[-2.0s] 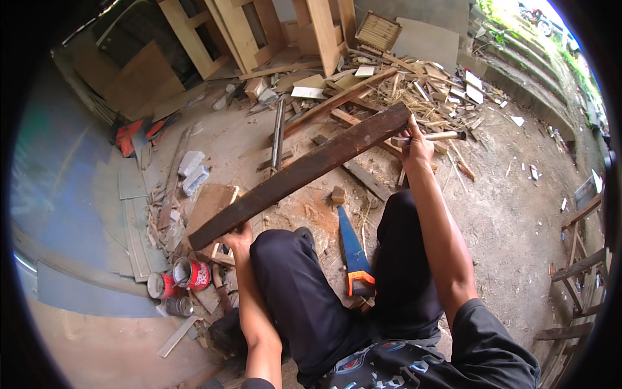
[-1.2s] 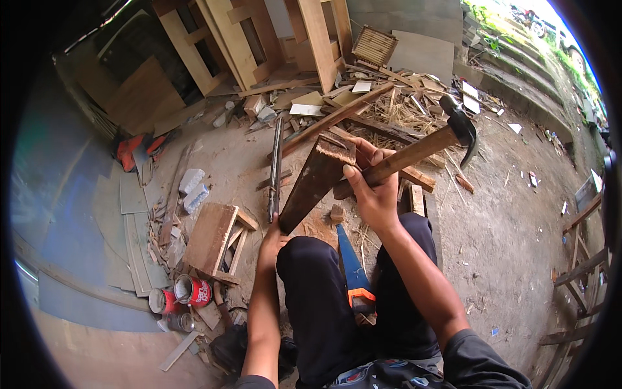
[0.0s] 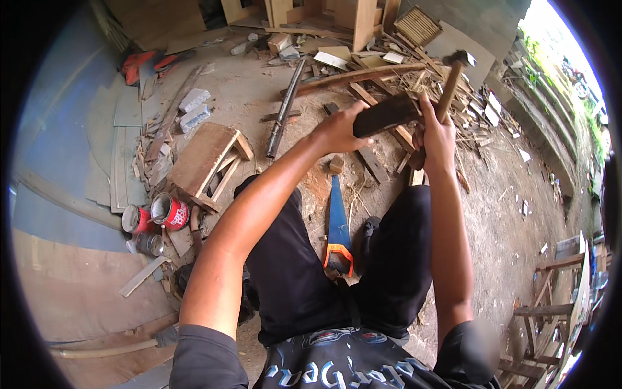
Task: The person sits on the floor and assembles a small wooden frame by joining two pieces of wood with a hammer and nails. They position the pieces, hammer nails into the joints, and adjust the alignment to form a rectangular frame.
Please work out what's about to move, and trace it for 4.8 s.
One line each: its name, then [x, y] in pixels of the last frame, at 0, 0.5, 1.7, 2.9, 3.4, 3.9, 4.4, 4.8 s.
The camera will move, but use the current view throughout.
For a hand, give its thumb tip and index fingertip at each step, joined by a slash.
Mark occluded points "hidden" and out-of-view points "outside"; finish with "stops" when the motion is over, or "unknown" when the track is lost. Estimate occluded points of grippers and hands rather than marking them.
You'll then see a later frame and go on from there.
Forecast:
long dark wooden beam: [374, 122] [317, 134] [315, 163] [308, 169] [309, 167] [320, 157] stops
claw hammer with wooden handle: [445, 102] [424, 138] [352, 183] [379, 145] [382, 151] [386, 165] [395, 141] [385, 137]
left hand: [369, 142]/[366, 111] [345, 120]/[340, 93] [338, 163]/[337, 147] [344, 165]/[337, 153] [344, 164]/[337, 153] [341, 159]/[336, 148] [337, 159]/[327, 155] [335, 151]/[331, 149]
right hand: [424, 95]/[418, 106] [412, 146]/[414, 156] [359, 195]/[367, 188] [378, 156]/[381, 147] [384, 159]/[386, 160] [383, 170]/[381, 176] [394, 148]/[388, 156] [387, 140]/[386, 154]

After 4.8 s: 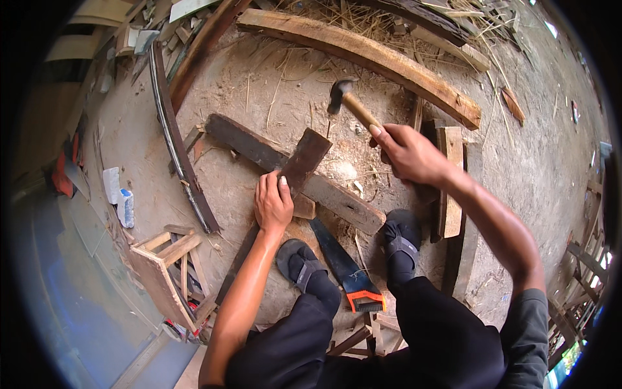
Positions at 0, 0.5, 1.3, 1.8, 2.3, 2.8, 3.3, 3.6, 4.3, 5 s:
long dark wooden beam: [267, 214] [266, 219] [265, 218] [265, 218] [267, 217] [259, 212] [261, 208] [262, 207] [257, 209] [257, 206]
claw hammer with wooden handle: [363, 116] [381, 71] [399, 100] [385, 115] [373, 106] [380, 144] [373, 149] [379, 142] [356, 151] [381, 129]
left hand: [284, 180]/[278, 172] [284, 179]/[280, 173] [287, 177]/[281, 172] [285, 179]/[280, 174] [307, 186]/[281, 171] [297, 180]/[273, 163] [296, 177]/[274, 163] [295, 176]/[273, 163] [289, 177]/[268, 164] [286, 174]/[264, 161]
right hand: [372, 129]/[381, 153] [387, 84]/[383, 110] [403, 101]/[391, 117] [394, 114]/[393, 134] [380, 110]/[382, 131] [384, 151]/[375, 165] [373, 154]/[359, 161] [371, 148]/[361, 159] [361, 154]/[356, 168] [382, 133]/[372, 143]

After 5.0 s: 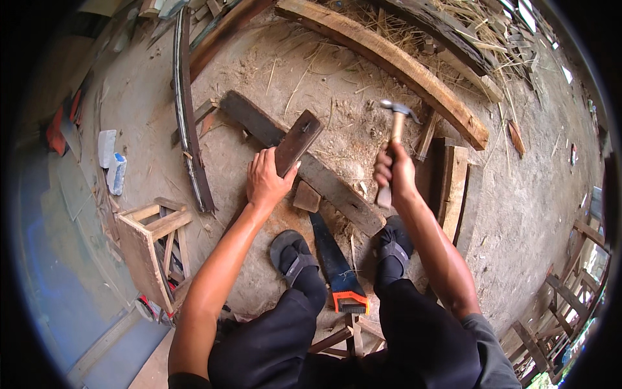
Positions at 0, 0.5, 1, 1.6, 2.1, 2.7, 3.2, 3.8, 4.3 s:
long dark wooden beam: [260, 191] [259, 193] [259, 193] [258, 194] [257, 194] [254, 197] [263, 191] [257, 201] [255, 211]
claw hammer with wooden handle: [396, 136] [362, 135] [357, 126] [353, 122] [353, 123] [342, 110] [332, 106] [338, 104] [325, 89]
left hand: [296, 164]/[275, 147] [294, 167]/[274, 152] [294, 166]/[273, 150] [293, 168]/[273, 152] [292, 169]/[273, 153] [303, 125]/[298, 145] [298, 126]/[301, 140] [247, 177]/[235, 187] [285, 192]/[255, 175]
right hand: [396, 140]/[386, 148] [366, 142]/[363, 156] [362, 130]/[359, 145] [361, 130]/[363, 147] [362, 130]/[366, 148] [316, 125]/[335, 135] [313, 123]/[329, 132] [317, 114]/[326, 128] [294, 125]/[325, 113]

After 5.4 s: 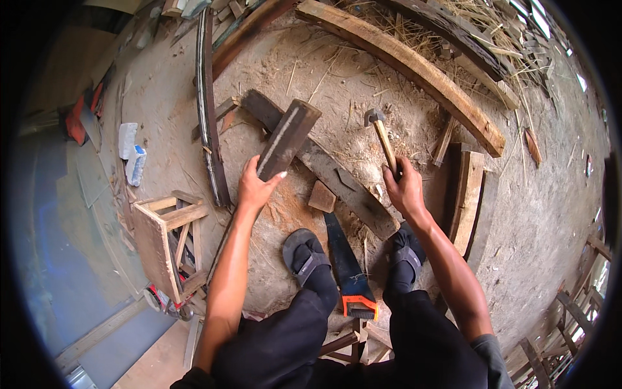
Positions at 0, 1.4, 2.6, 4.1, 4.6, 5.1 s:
long dark wooden beam: [259, 180] [277, 209] [267, 191] [278, 218] [275, 227] [187, 240]
claw hammer with wooden handle: [386, 146] [362, 176] [388, 163] [400, 186] [393, 189] [396, 208]
left hand: [284, 174]/[262, 157] [312, 199]/[288, 186] [281, 174]/[270, 170] [299, 213]/[277, 190] [290, 230]/[260, 210] [153, 203]/[164, 178]
right hand: [385, 166]/[393, 161] [361, 198]/[365, 181] [383, 186]/[387, 196] [399, 204]/[410, 181] [391, 202]/[398, 177] [371, 228]/[374, 207]

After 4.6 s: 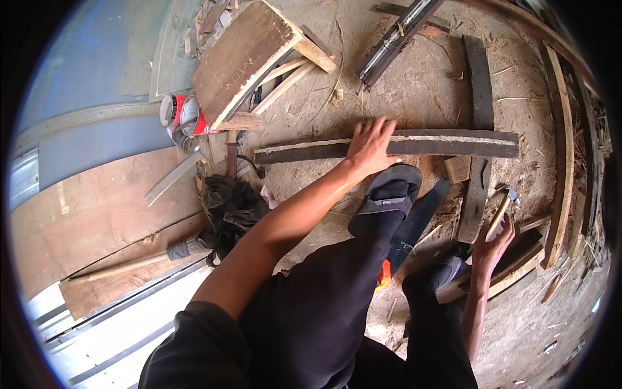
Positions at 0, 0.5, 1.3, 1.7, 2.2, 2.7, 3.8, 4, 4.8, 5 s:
long dark wooden beam: [389, 144] [418, 85] [188, 228] [324, 308] [346, 48] outside [216, 218] [197, 155] [227, 40] [223, 45]
claw hammer with wooden handle: [499, 216] [495, 229] stops
left hand: [397, 158]/[393, 119] [496, 38]/[472, 25] [62, 86]/[128, 30] [128, 70]/[174, 34] [148, 78]/[182, 41] [80, 153]/[103, 72] [107, 106]/[143, 47] [89, 123]/[146, 44] [46, 205]/[121, 62] [46, 221]/[135, 64]
right hand: [487, 221]/[507, 213] [495, 234]/[506, 222] unknown

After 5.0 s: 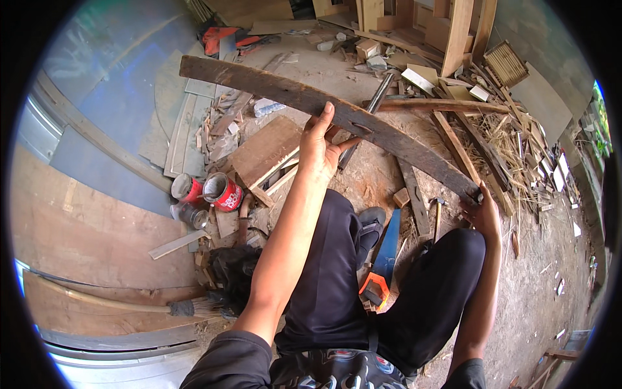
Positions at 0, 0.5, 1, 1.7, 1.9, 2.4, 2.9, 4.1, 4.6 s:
long dark wooden beam: [342, 115] [343, 120] [326, 125] [323, 136] [317, 128] [323, 100] [329, 92] [293, 189] [294, 195]
claw hammer with wooden handle: [438, 218] [438, 218] [438, 218] [438, 218] [440, 219] [443, 216] [464, 178] [371, 223] [366, 228]
left hand: [328, 106]/[332, 106] [307, 103]/[320, 104] [331, 110]/[321, 114] [296, 105]/[295, 107] [305, 105]/[302, 107] [348, 115]/[328, 108] [349, 108]/[323, 100] [245, 195]/[266, 165] [232, 202]/[258, 178]
right hand: [484, 182]/[471, 190] [481, 176]/[469, 192] [462, 188]/[452, 213] [434, 239]/[444, 242] [429, 237]/[436, 241] [439, 232]/[442, 235] [467, 191]/[458, 196] [370, 240]/[356, 246] [361, 240]/[350, 247]

